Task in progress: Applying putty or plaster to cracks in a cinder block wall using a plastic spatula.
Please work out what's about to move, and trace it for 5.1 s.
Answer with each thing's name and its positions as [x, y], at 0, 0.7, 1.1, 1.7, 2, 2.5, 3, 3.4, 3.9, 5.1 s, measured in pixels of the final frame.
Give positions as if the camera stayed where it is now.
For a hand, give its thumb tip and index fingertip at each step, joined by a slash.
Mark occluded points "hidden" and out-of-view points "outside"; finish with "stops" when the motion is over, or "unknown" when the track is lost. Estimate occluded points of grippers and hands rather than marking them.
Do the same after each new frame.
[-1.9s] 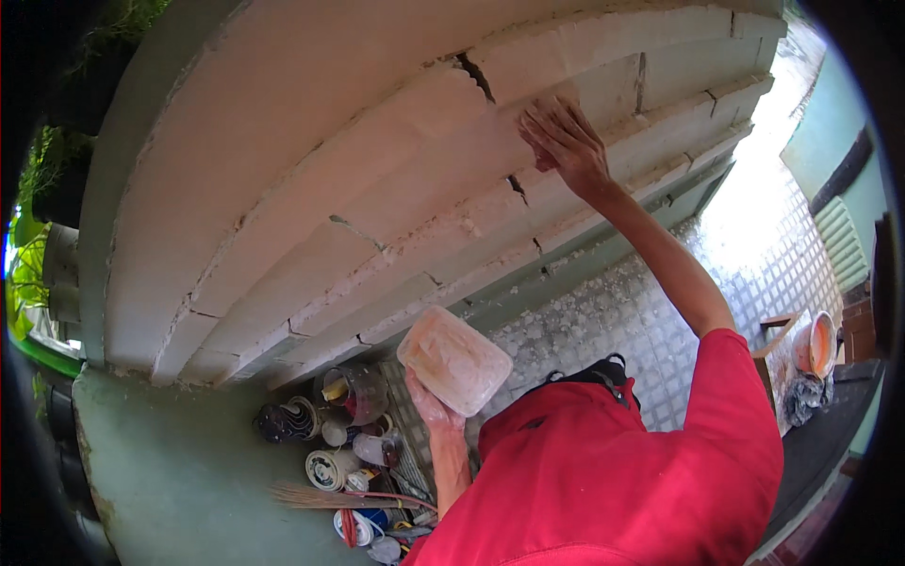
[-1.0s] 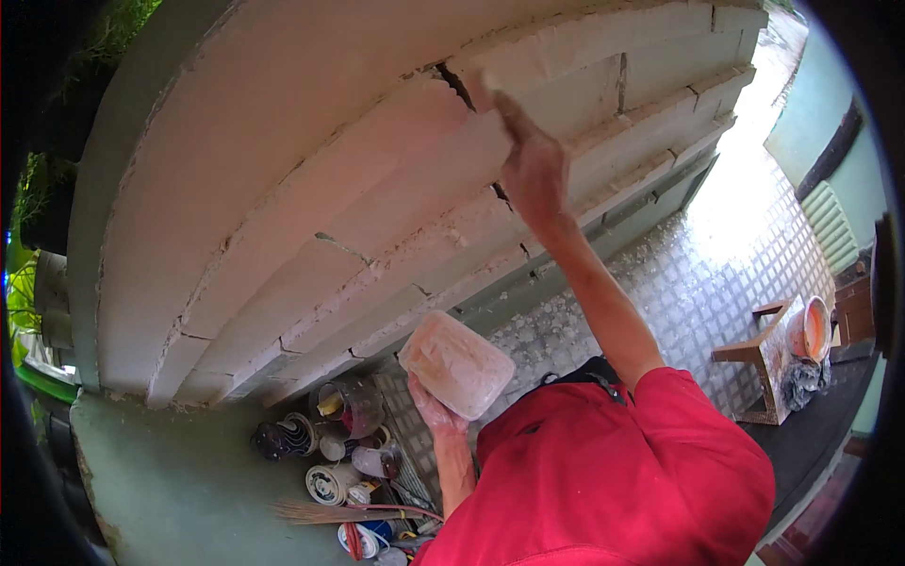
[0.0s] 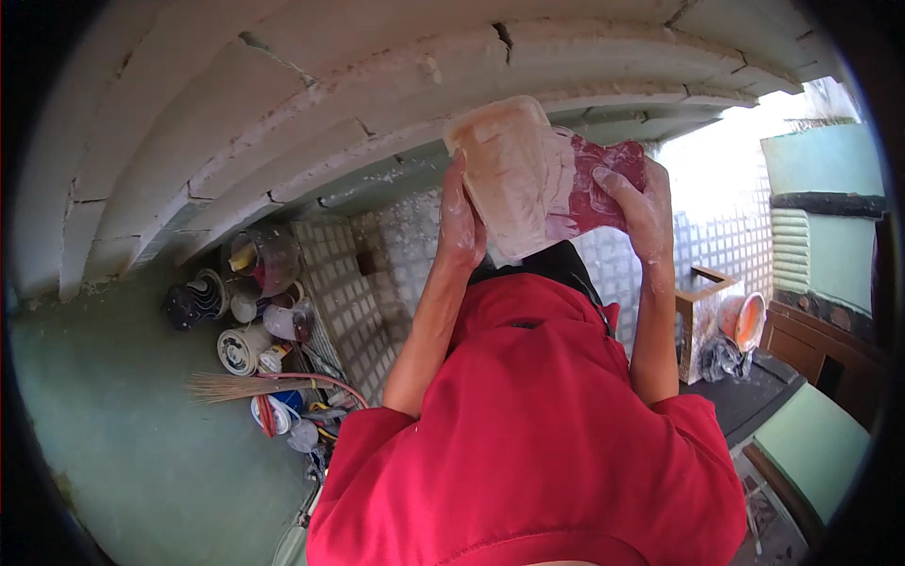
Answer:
rectangular plastic putty tub: [509, 177] [634, 188] [655, 188] [646, 148] [627, 147] [567, 162] [568, 168] [574, 174] stops
red plastic spatula: [594, 184] [654, 186] [674, 185] [718, 133] [749, 25] [705, 3] outside [766, 15] [746, 15] [768, 22]
left hand: [455, 151]/[490, 138] [606, 157]/[608, 147] [630, 152]/[631, 148] [613, 113]/[623, 111] [591, 116]/[601, 110] [522, 144]/[534, 130] [526, 153]/[536, 135] [535, 159]/[539, 141] [542, 165]/[540, 141] [546, 155]/[536, 134]
right hand: [605, 171]/[598, 170] [662, 177]/[658, 174] [679, 172]/[665, 168] [731, 141]/[715, 122] [755, 43]/[763, 27] [694, 12]/outside [724, 7]/outside [750, 21]/[761, 13] [755, 45]/[752, 28] [769, 44]/[776, 26]

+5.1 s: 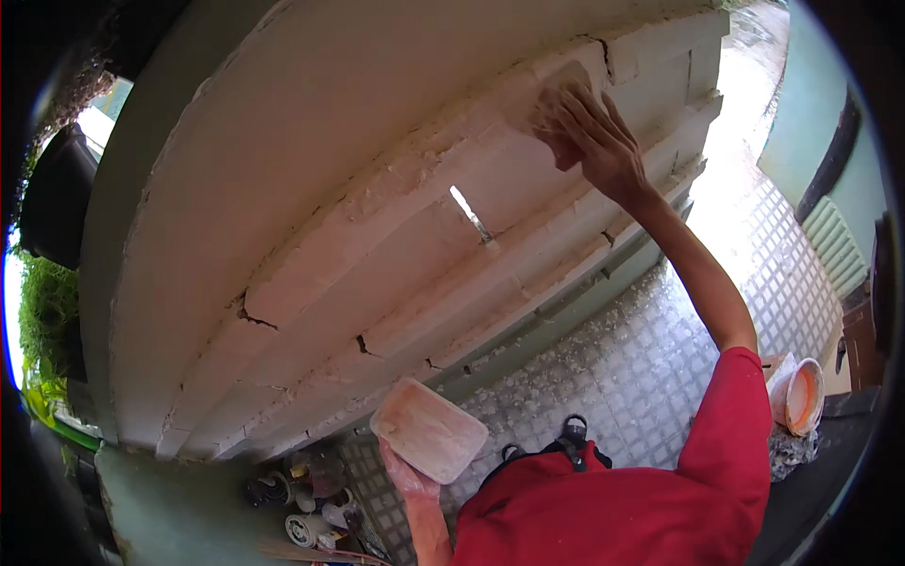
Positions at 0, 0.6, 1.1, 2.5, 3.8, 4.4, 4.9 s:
rectangular plastic putty tub: [430, 430] [439, 421] [447, 420] [389, 452] [452, 437] stops
red plastic spatula: [556, 113] [556, 107] [567, 81] [332, 246] [571, 94] [576, 95] [573, 110]
left hand: [381, 436]/[396, 411] [387, 424]/[404, 399] [397, 423]/[414, 397] [345, 452]/[365, 431] [402, 443]/[418, 413] stops
right hand: [585, 134]/[558, 111] [564, 133]/[553, 100] [586, 102]/[579, 73] [356, 277]/[327, 237] [564, 120]/[561, 89] [570, 117]/[562, 88] [573, 127]/[561, 97]

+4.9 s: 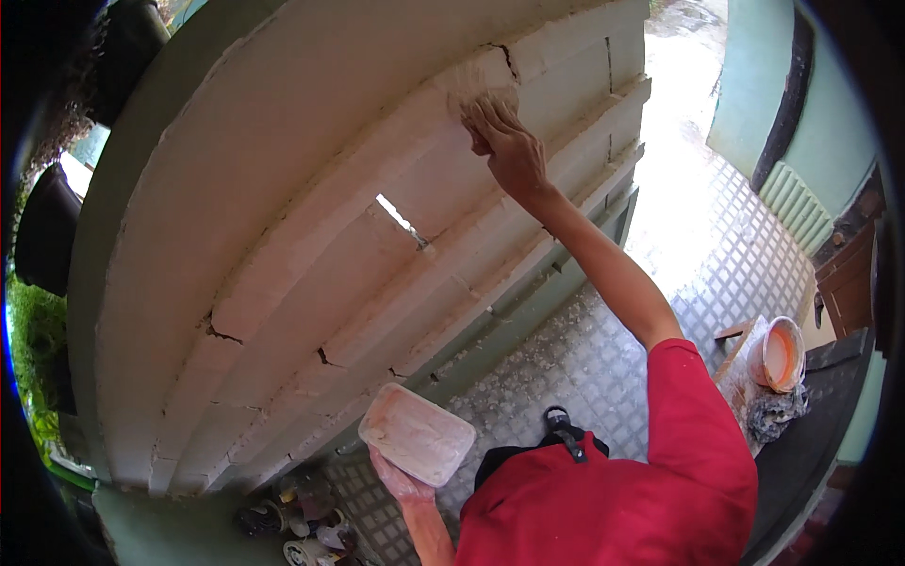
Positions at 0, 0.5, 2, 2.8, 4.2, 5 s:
rectangular plastic putty tub: [417, 434] hidden [372, 452] [366, 453] [385, 421] [356, 435]
red plastic spatula: [482, 113] [503, 78] [360, 192] [504, 121] [482, 89] [329, 230]
right hand: [485, 128]/[469, 103] [504, 90]/[503, 78] [387, 209]/[365, 180] [503, 144]/[486, 122] [502, 106]/[488, 80] [357, 255]/[324, 226]

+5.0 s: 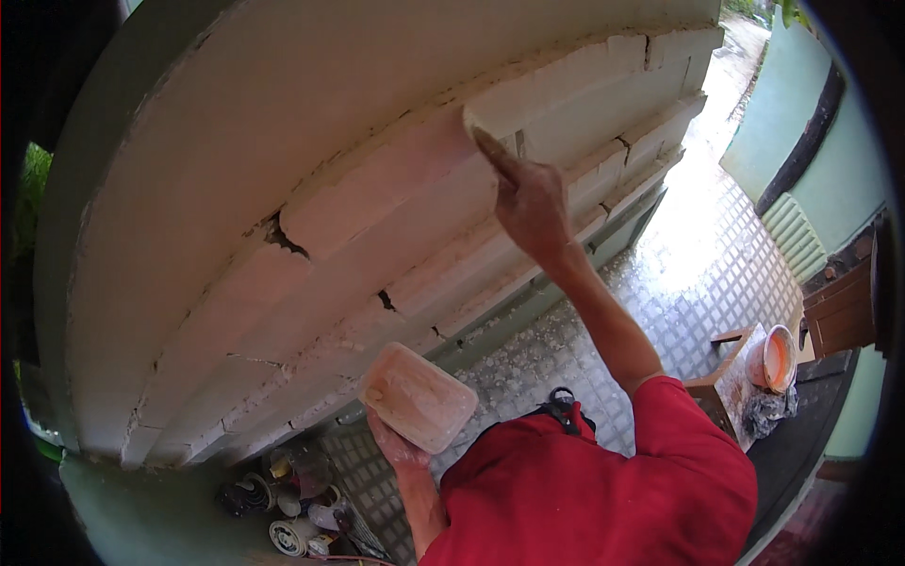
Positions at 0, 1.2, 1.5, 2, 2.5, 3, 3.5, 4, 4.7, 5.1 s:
rectangular plastic putty tub: [419, 398] [379, 443] [386, 438] [402, 438] [418, 435] [409, 438] [391, 443] [412, 436] [399, 440] [384, 443]
red plastic spatula: [481, 139] [484, 144] [496, 178] [523, 152] [531, 162] [518, 122] [417, 198] [471, 135] [471, 183] [490, 145]
left hand: [367, 401]/[386, 375] [333, 454]/[344, 424] [338, 450]/[349, 419] [355, 449]/[365, 418] [370, 449]/[381, 416] [361, 447]/[374, 419] [345, 454]/[359, 423] [364, 452]/[375, 419] [353, 451]/[365, 420] [336, 455]/[348, 425]
right hand: [503, 174]/[481, 131] [478, 178]/[463, 153] [499, 200]/[482, 176] [518, 178]/[509, 152] [531, 181]/[522, 151] [534, 146]/[523, 111] [450, 233]/[423, 192] [490, 175]/[471, 133] [471, 205]/[447, 185] [508, 180]/[494, 143]

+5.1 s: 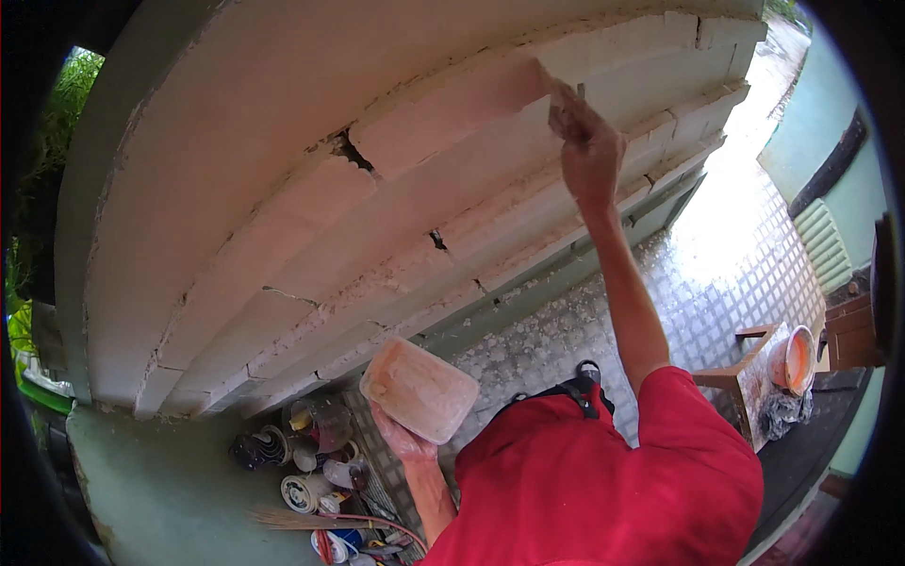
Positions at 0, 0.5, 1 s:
rectangular plastic putty tub: [420, 391] [420, 391] [481, 367]
red plastic spatula: [554, 92] [491, 189] [672, 55]
left hand: [369, 400]/[383, 370] [372, 396]/[391, 367] [433, 372]/[446, 343]
right hand: [570, 127]/[558, 90] [527, 199]/[495, 170] [666, 75]/[666, 54]

